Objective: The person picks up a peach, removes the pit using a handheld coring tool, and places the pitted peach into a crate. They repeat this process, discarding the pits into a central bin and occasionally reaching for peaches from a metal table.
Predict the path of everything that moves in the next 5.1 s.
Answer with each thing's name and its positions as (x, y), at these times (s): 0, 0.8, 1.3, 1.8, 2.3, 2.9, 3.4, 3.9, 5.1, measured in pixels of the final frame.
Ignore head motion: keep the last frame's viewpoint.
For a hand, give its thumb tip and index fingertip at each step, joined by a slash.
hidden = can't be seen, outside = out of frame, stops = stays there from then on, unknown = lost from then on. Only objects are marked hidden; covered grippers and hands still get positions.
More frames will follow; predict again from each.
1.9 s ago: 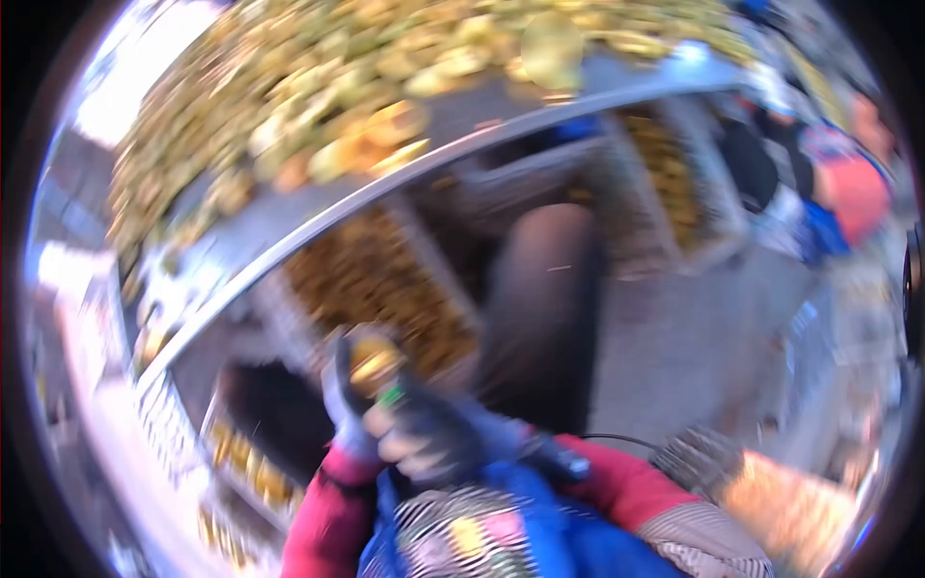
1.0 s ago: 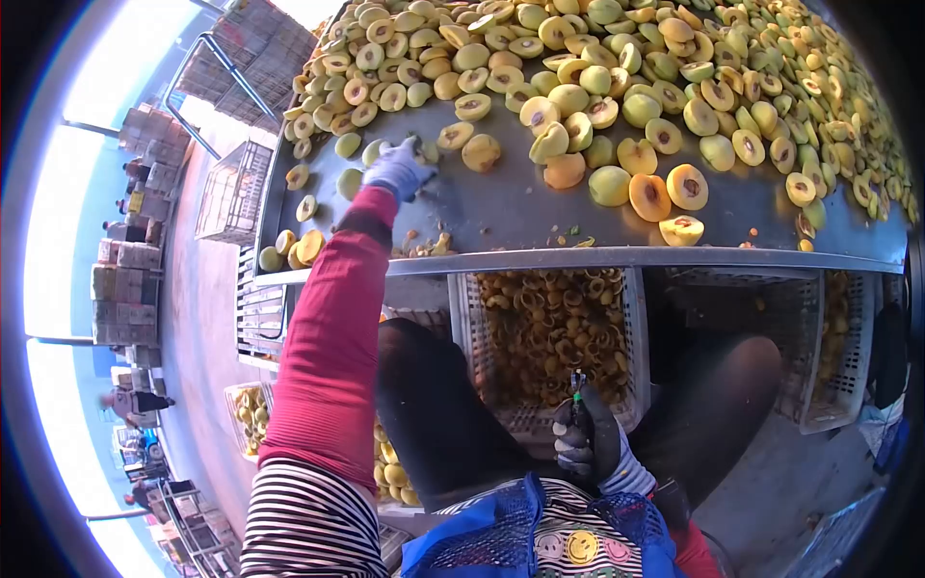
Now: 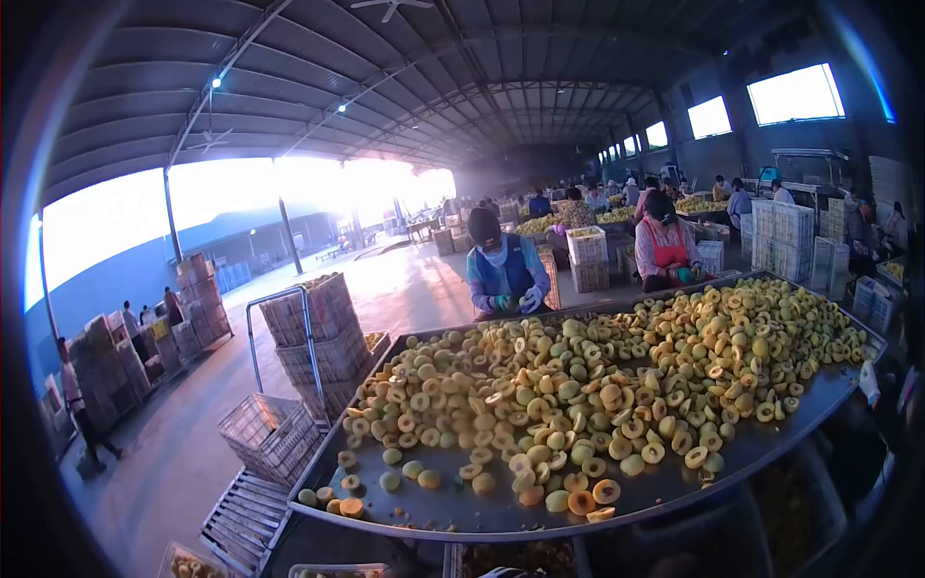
green-yellow peach half: (530, 572) outside outside outside outside outside hidden hidden hidden
golden peach half: (606, 491) (606, 491) (606, 491) (606, 491) (606, 491) (606, 491) (606, 491) hidden outside
orange peach half: (581, 501) (581, 501) (581, 501) (581, 501) (581, 501) (581, 501) (581, 501) (540, 518) (504, 521)
yellow peach half: (601, 514) (601, 514) (601, 514) (601, 514) (601, 514) (601, 514) (601, 514) (578, 515) (580, 508)
soft orange peach half: (530, 496) (530, 496) (530, 496) (530, 496) (530, 496) (530, 496) (530, 496) (503, 490) (447, 493)
notched yellow peach half: (574, 481) (574, 481) (574, 481) (574, 481) (574, 481) (574, 481) (574, 481) (555, 472) (540, 481)
large pale yellow peach half: (523, 478) (523, 478) (523, 478) (523, 478) (523, 478) (523, 478) (523, 478) (504, 477) (472, 487)
left hand: outside outside outside outside outside outside (513, 478)/(506, 454) (572, 504)/(574, 483) outside

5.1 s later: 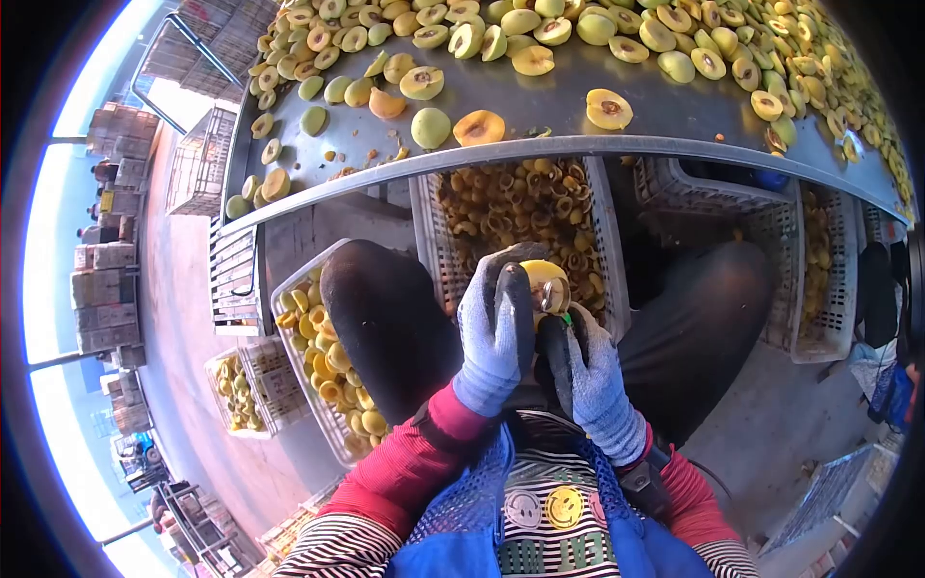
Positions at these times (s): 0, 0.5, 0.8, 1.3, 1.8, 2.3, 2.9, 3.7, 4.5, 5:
metal coring tool with green collar: (564, 316) (560, 324) (558, 334) (554, 353) (568, 322) (514, 312) (555, 227) (562, 283) (557, 304) (566, 304)
golden peach half: (542, 289) (543, 295) (555, 295) (558, 309) (506, 299) hidden hidden hidden hidden hidden
large green peach half: (431, 127) (431, 127) (431, 127) (431, 127) (431, 127) (431, 127) (495, 180) (522, 253) (547, 275) (558, 281)
left hand: (516, 269)/(528, 252) (525, 278)/(531, 260) (559, 282)/(562, 271) (556, 297)/(569, 289) (516, 298)/(524, 277) (317, 236)/(310, 232) (475, 153)/(499, 141) (525, 251)/(516, 229) (547, 277)/(529, 249) (550, 272)/(547, 253)
right hand: (549, 342)/(555, 305) (545, 352)/(555, 315) (552, 359)/(557, 325) (569, 329)/(568, 384) (578, 309)/(571, 360) (530, 309)/(500, 336) (555, 233)/(527, 259) (553, 300)/(554, 279) (555, 332)/(559, 294) (559, 345)/(565, 310)

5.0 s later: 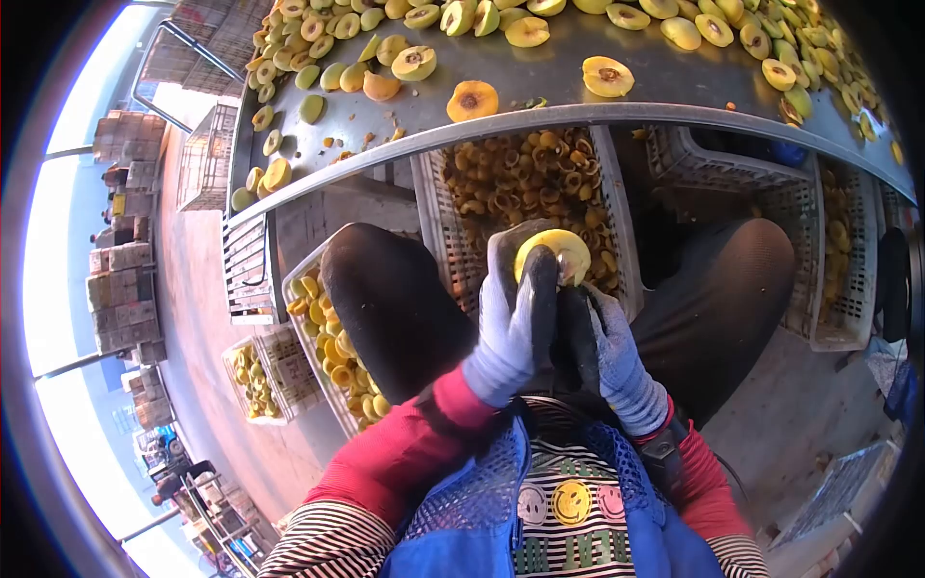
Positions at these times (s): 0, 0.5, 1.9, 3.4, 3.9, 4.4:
metal coring tool with green collar: (567, 283) hidden (540, 319) (549, 321) (559, 277) (578, 251)
large green peach half: (552, 259) (573, 271) (300, 329) hidden hidden hidden
orange peach half: (473, 101) (473, 101) (473, 101) (548, 284) hidden hidden
left hand: (541, 249)/(540, 229) (557, 254)/(572, 234) (314, 314)/(303, 314) (524, 246)/(557, 263) (303, 275)/(297, 275) (639, 96)/(620, 60)
right hand: (560, 328)/(566, 290) (568, 312)/(536, 330) (555, 302)/(539, 355) (571, 295)/(563, 366) (575, 265)/(556, 304) (585, 244)/(554, 276)

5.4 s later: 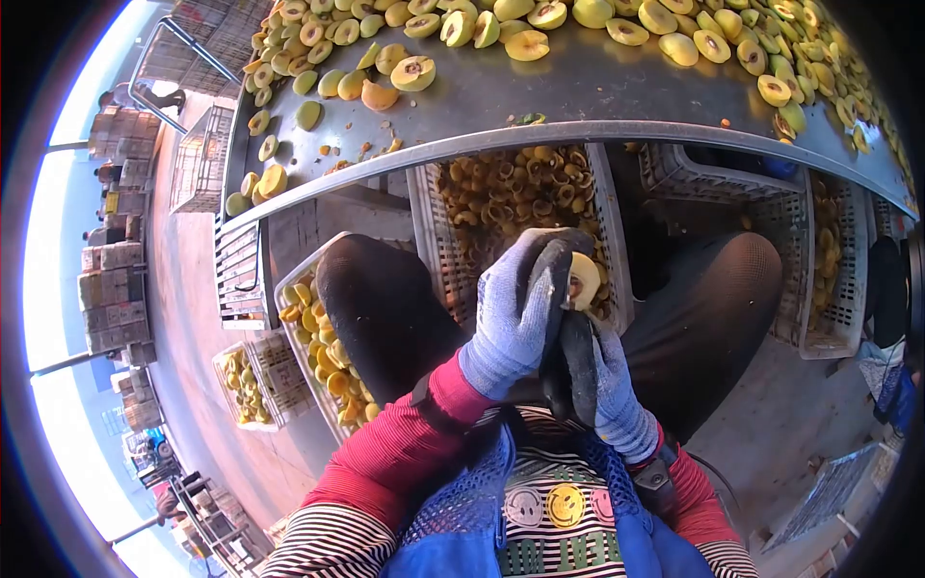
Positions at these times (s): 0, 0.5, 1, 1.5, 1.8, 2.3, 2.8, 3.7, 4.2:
metal coring tool with green collar: (569, 303) (558, 344) (542, 323) (520, 282) (549, 242) (513, 267) (569, 271) (604, 218) (549, 277)
yellow peach half: (578, 280) (575, 296) (395, 304) hidden hidden hidden hidden hidden hidden
soft orange peach half: (379, 95) (379, 95) (379, 95) (399, 85) (420, 76) (488, 226) (498, 255) hidden hidden
notched yellow peach half: (528, 45) (528, 45) (528, 45) (528, 45) (528, 45) (528, 45) (528, 45) (554, 200) (549, 250)
left hand: (559, 253)/(571, 239) (570, 284)/(576, 251) (377, 286)/(388, 264) (395, 98)/(363, 92) (430, 105)/(423, 62) (456, 204)/(497, 202) (514, 263)/(489, 237) (566, 185)/(566, 172) (532, 223)/(545, 219)
right hand: (555, 355)/(558, 318) (578, 320)/(554, 378) (560, 305)/(553, 349) (533, 279)/(510, 317) (558, 232)/(525, 277) (505, 288)/(505, 262) (562, 280)/(544, 293) (600, 232)/(578, 243) (538, 317)/(544, 282)

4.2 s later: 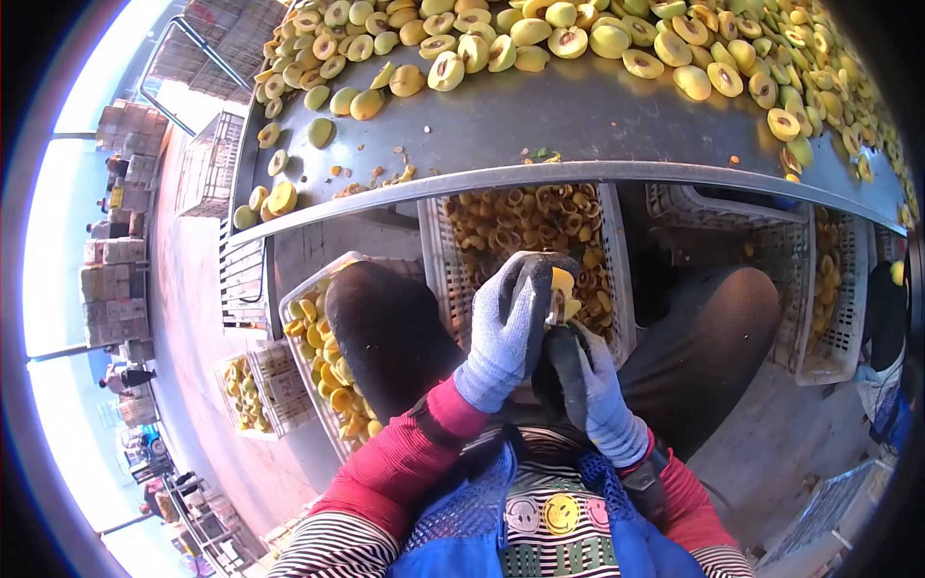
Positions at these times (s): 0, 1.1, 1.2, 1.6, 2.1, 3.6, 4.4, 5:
metal coring tool with green collar: (559, 321) (553, 285) (572, 275) (606, 261) (601, 291) (583, 350) (603, 357) (575, 393)
large pale yellow peach half: (445, 71) (460, 66) (489, 80) (563, 249) (524, 281) (562, 326) (593, 337) (589, 351)
left hand: (546, 270)/(557, 264) (470, 85)/(452, 60) (489, 104)/(492, 66) (556, 281)/(543, 206) (512, 260)/(519, 252) (557, 322)/(547, 301) (583, 329)/(578, 302) (587, 333)/(604, 325)
right hand: (547, 358)/(554, 325) (554, 290)/(532, 304) (570, 282)/(546, 295) (584, 270)/(570, 272) (567, 317)/(575, 296) (570, 386)/(579, 348) (575, 393)/(574, 374) (594, 373)/(587, 430)

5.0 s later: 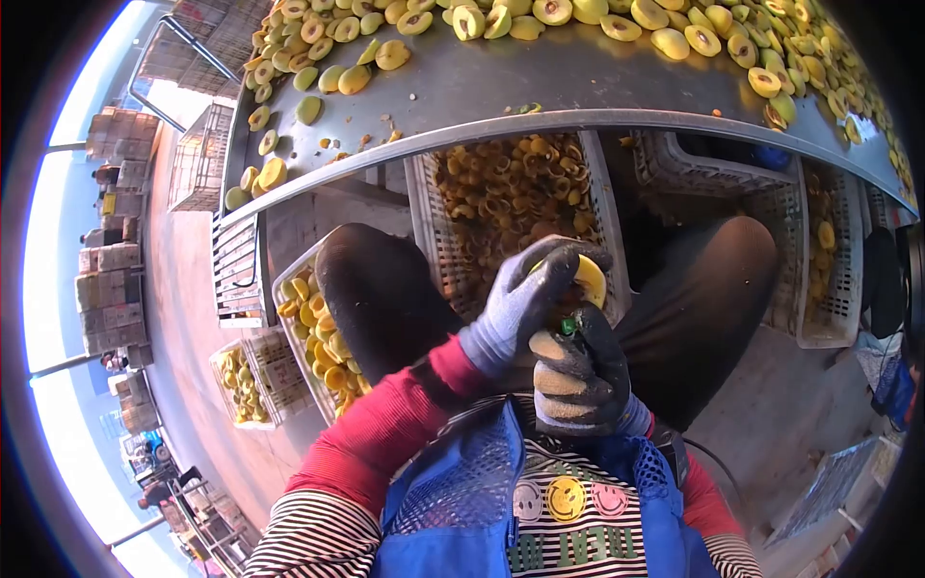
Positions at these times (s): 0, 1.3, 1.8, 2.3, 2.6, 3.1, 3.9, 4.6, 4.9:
metal coring tool with green collar: (568, 327) hidden hidden (627, 241) (560, 265) (554, 293) (558, 298) (562, 299) (566, 300)
yellow peach half with dark pit: hidden hidden hidden (501, 176) (498, 234) (540, 259) (547, 265) (551, 263) (555, 266)

